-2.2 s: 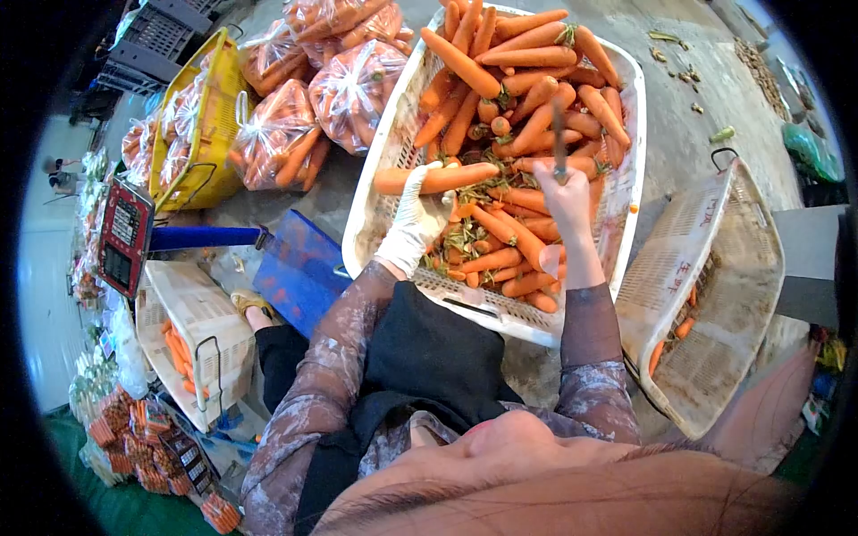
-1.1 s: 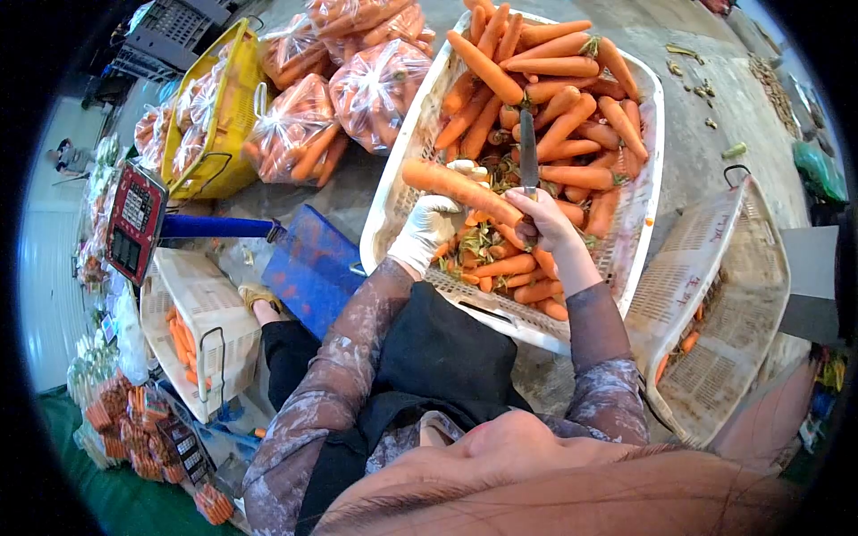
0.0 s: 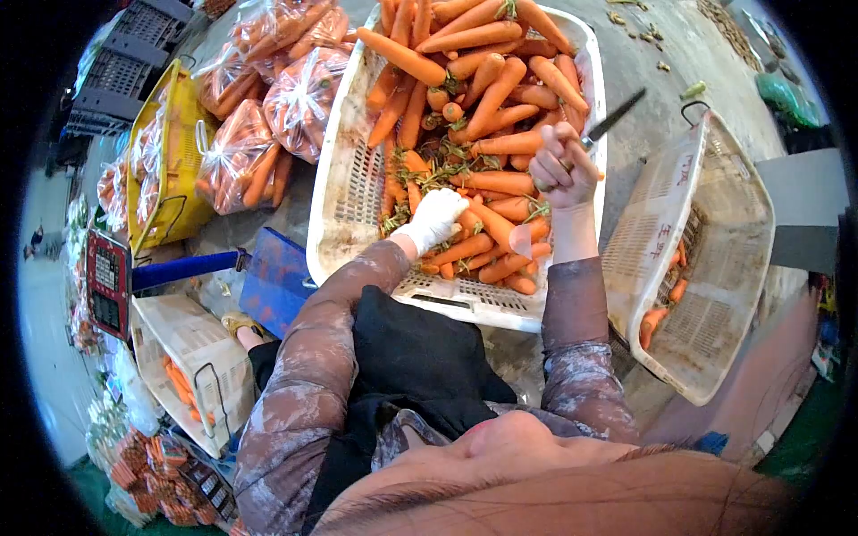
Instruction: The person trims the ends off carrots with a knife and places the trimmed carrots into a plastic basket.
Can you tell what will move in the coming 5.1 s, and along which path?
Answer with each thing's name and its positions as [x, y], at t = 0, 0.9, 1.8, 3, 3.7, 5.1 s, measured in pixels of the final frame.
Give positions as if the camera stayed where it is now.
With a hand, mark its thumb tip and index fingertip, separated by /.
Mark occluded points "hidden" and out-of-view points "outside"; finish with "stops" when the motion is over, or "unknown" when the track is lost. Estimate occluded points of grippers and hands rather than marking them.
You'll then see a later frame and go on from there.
knife: [613, 119] [459, 171] [436, 149] [480, 131] [497, 140] [597, 104]
small carrot: [453, 214] [426, 184] [377, 183] [387, 194] [396, 202] [162, 395]
thick carrot: [499, 228] [499, 228] [499, 228] [426, 165] [436, 180] hidden
left hand: [456, 226]/[466, 205] [447, 193]/[446, 191] [363, 177]/[399, 168] [403, 181]/[418, 174] [400, 187]/[428, 181] [156, 275]/[167, 252]
right hand: [580, 144]/[561, 132] [476, 177]/[480, 173] [447, 187]/[454, 189] [490, 142]/[505, 150] [487, 139]/[500, 148] [562, 123]/[560, 134]

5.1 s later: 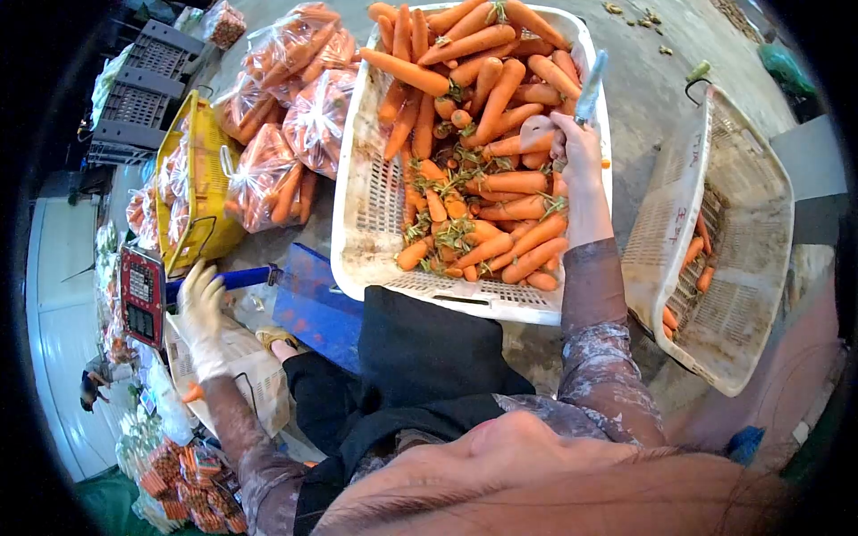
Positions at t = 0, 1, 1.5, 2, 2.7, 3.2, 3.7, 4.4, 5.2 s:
knife: [589, 91] [490, 107] [443, 178] [425, 191] [484, 165] [469, 123] [481, 113] [423, 183] [417, 197]
large thick carrot: [517, 145] [406, 154] [390, 173] [412, 189] [390, 194] [394, 190] [413, 189] [406, 181] [413, 246]
left hand: [189, 283]/[199, 264] [391, 151]/[406, 148] [370, 172]/[392, 172] [418, 212]/[412, 190] [376, 197]/[371, 185] [364, 212]/[388, 183] [356, 206]/[393, 199] [399, 224]/[396, 187] [380, 244]/[417, 211]
right hand: [558, 115]/[558, 126] [483, 136]/[492, 152] [440, 179]/[457, 185] [447, 176]/[463, 183] [477, 169]/[488, 171] [443, 172]/[440, 167] [456, 162]/[453, 155] [457, 182]/[466, 180] [468, 196]/[478, 196]

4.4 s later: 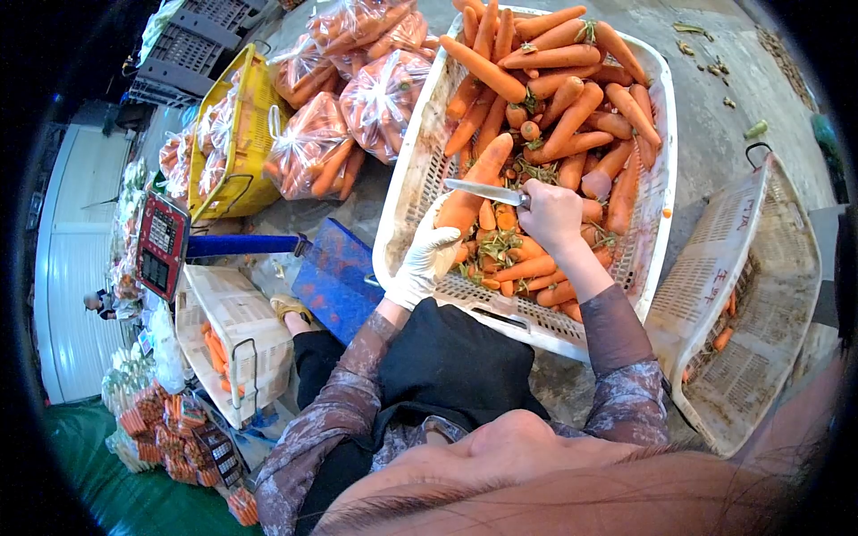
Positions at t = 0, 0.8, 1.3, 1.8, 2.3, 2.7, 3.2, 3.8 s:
knife: [488, 192] [479, 205] [473, 213] [475, 206] [546, 148] [538, 178] [600, 83] [626, 114]
large thick carrot: [473, 186] [472, 259] [466, 202] [468, 198] [469, 206] [244, 302] hidden hidden
long slender carrot: [572, 118] [572, 118] [572, 118] [572, 118] [572, 118] [572, 118] [572, 118] [566, 160]
left hand: [461, 231]/[460, 190] [440, 250]/[483, 223] [441, 207]/[470, 205] [447, 204]/[472, 202] [446, 213]/[477, 207] [232, 308]/[249, 294] [313, 228]/[320, 214] [467, 164]/[478, 158]
right hand: [523, 199]/[532, 198] [527, 213]/[535, 214] [507, 204]/[517, 206] [515, 200]/[519, 202] [545, 185]/[547, 192] [551, 197]/[565, 197] [578, 111]/[600, 104] [603, 137]/[604, 131]

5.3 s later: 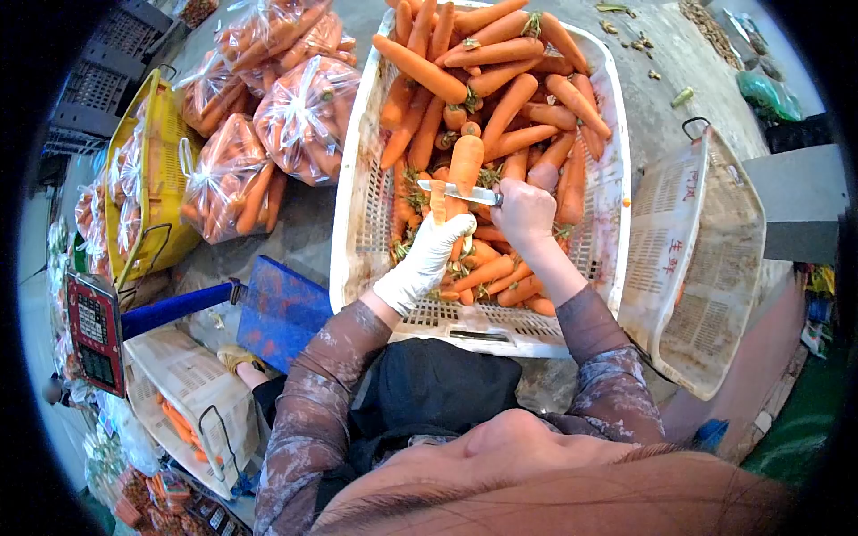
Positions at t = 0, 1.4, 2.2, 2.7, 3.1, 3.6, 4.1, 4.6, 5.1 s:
knife: [461, 192] [550, 170] [475, 182] [469, 174] [607, 97] [582, 159] [498, 245] [517, 262] [534, 278]
long slender carrot: [461, 177] [483, 196] [412, 200] [423, 224] [422, 196] [423, 190] [368, 252] [461, 297] [407, 274]
large tapered carrot: [578, 105] [578, 105] [578, 105] [578, 105] [573, 100] [521, 158] [408, 243] [483, 255] [445, 254]
left hand: [471, 217]/[470, 209] [480, 231]/[478, 206] [443, 196]/[440, 180] [476, 234]/[473, 211] [454, 208]/[457, 202] [440, 194]/[456, 178] [403, 301]/[384, 218] [483, 378]/[491, 334] [410, 289]/[443, 238]
right hand: [496, 196]/[504, 198] [534, 165]/[541, 186] [469, 205]/[476, 217] [460, 214]/[460, 229] [591, 115]/[606, 115] [554, 196]/[557, 205] [500, 255]/[515, 263] [516, 257]/[524, 257] [549, 293]/[563, 297]

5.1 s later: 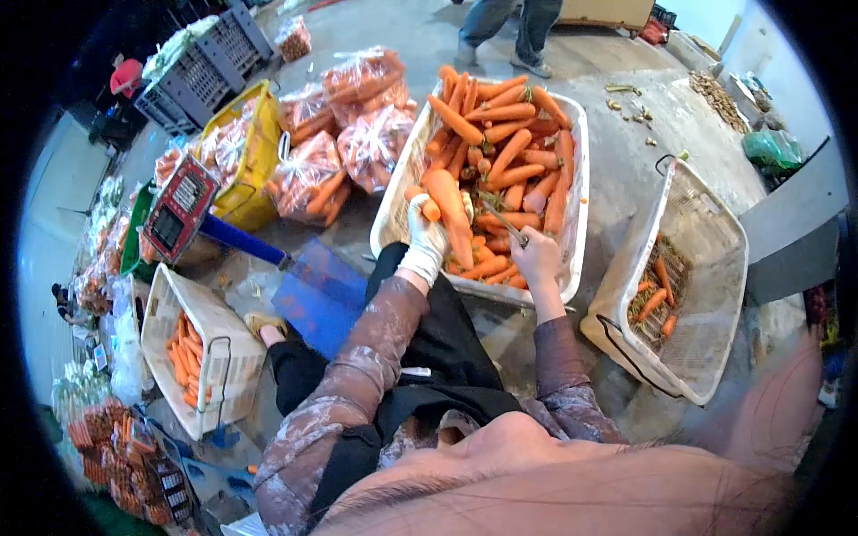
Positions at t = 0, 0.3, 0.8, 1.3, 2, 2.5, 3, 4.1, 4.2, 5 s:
knife: [503, 222] [483, 235] [536, 188] [541, 198] [479, 214] hidden hidden hidden [458, 142] [473, 191]
long slender carrot: [424, 202] [407, 208] [384, 202] [408, 207] [420, 201] [322, 255] [151, 364] hidden hidden hidden
large tapered carrot: [450, 214] [433, 215] [443, 196] [463, 192] [459, 201] [352, 241] [177, 327] hidden hidden hidden
long tapered carrot: [456, 121] [456, 121] [456, 121] [456, 121] [456, 121] hidden hidden [439, 133] [448, 161] [465, 198]
left hand: [423, 196]/[446, 183] [407, 202]/[433, 188] [394, 199]/[417, 177] [432, 221]/[436, 199] [444, 228]/[442, 206] [333, 260]/[351, 237] [163, 331]/[172, 322] [400, 205]/[404, 204] [413, 197]/[415, 184] [463, 212]/[467, 198]
right hand: [513, 232]/[525, 242] [483, 243]/[496, 253] [507, 208]/[502, 209] [526, 213]/[525, 218] [481, 231]/[486, 234] [488, 232]/[489, 236] [482, 234]/[487, 231] [456, 146]/[460, 134] [455, 172]/[464, 165] [487, 195]/[492, 193]

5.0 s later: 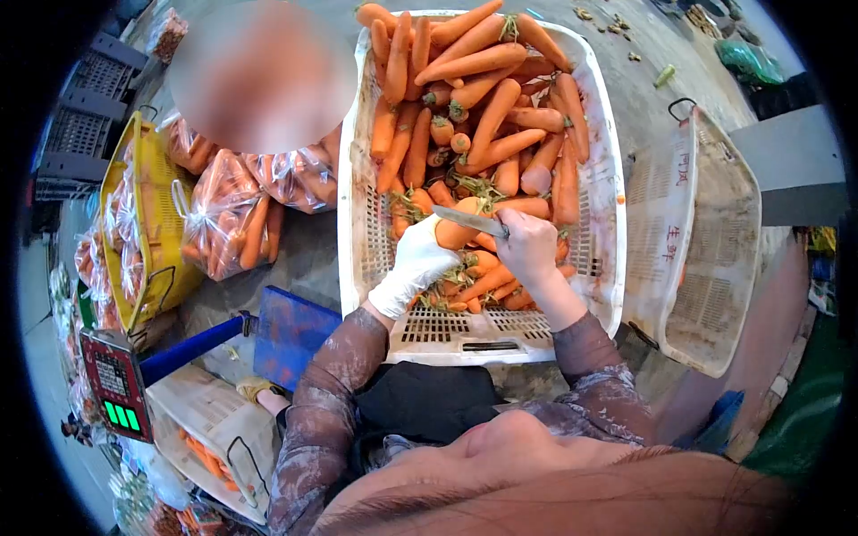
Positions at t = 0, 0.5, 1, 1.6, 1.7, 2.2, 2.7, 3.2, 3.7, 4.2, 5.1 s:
knife: [471, 221] [503, 198] [505, 135] [469, 234] [446, 245] [432, 263] [437, 250] [442, 237] [443, 215] [440, 217] [461, 196]
long tapered carrot: [457, 225] [387, 236] [383, 235] [365, 232] [358, 230] [370, 214] [383, 211] [384, 218] [363, 220] [377, 217] [380, 222]
long thick carrot: [492, 121] [492, 121] [492, 121] [445, 207] [443, 208] [439, 214] [442, 212] [448, 219] [443, 217] [443, 220] [449, 228]
left hand: [461, 251]/[458, 222] [409, 197]/[439, 201] [434, 213]/[429, 203] [413, 199]/[415, 188] [415, 196]/[420, 184] [408, 194]/[437, 190] [417, 200]/[425, 185] [423, 201]/[438, 196] [413, 196]/[424, 186] [416, 197]/[426, 185] [423, 207]/[436, 194]
right hand: [495, 224]/[501, 219] [502, 215]/[510, 214] [486, 158]/[501, 167] [451, 254]/[473, 243] [446, 263]/[465, 246] [469, 250]/[466, 243] [481, 238]/[473, 228] [486, 213]/[485, 201] [469, 208]/[471, 201] [470, 212]/[470, 203] [482, 196]/[483, 189]

